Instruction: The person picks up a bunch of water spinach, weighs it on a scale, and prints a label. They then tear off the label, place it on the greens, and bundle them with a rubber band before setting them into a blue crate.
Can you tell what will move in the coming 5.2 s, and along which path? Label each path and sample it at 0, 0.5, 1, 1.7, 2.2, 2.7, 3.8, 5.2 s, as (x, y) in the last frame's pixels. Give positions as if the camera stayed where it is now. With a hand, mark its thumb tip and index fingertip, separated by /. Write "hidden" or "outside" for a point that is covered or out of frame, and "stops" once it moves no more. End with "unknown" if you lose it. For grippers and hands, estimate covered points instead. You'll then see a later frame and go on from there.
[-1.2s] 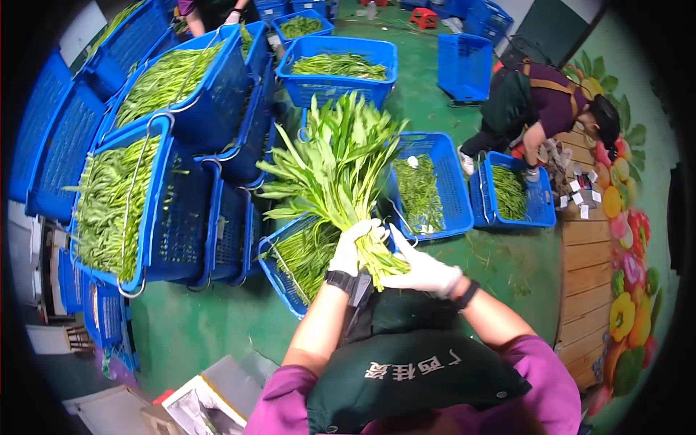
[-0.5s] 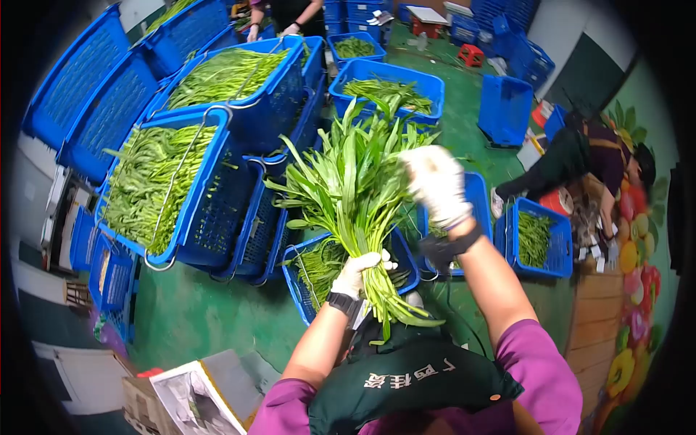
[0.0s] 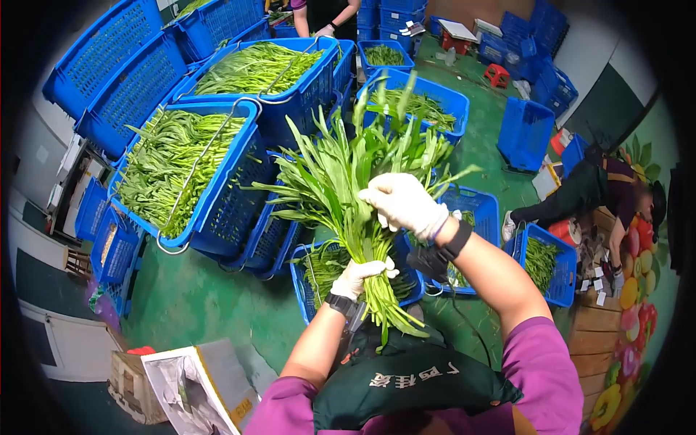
bunch of water spinach: (357, 207) (366, 210) (372, 208) (400, 214) (509, 252) (548, 274) (517, 240) (451, 299)
left hand: (381, 266)/(387, 256) (380, 270)/(388, 257) (394, 272)/(396, 259) (395, 277)/(396, 260) (485, 297)/(486, 286) (521, 303)/(521, 292) (474, 245)/(487, 223) (440, 340)/(435, 340)
right hand: (372, 191)/(378, 194) (476, 178)/(474, 165) (436, 228)/(439, 227) (504, 274)/(505, 266) (547, 337)/(546, 331) (628, 280)/(623, 274) (590, 254)/(588, 245) (509, 397)/(508, 399)

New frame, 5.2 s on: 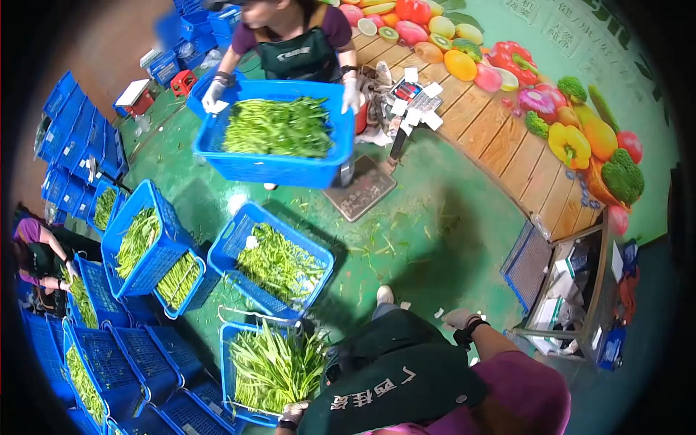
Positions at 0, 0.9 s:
bunch of water spinach: (278, 372) (278, 290)
left hand: (308, 404)/(309, 404) (314, 333)/(313, 331)
right hand: (448, 327)/(451, 324) (432, 233)/(432, 235)

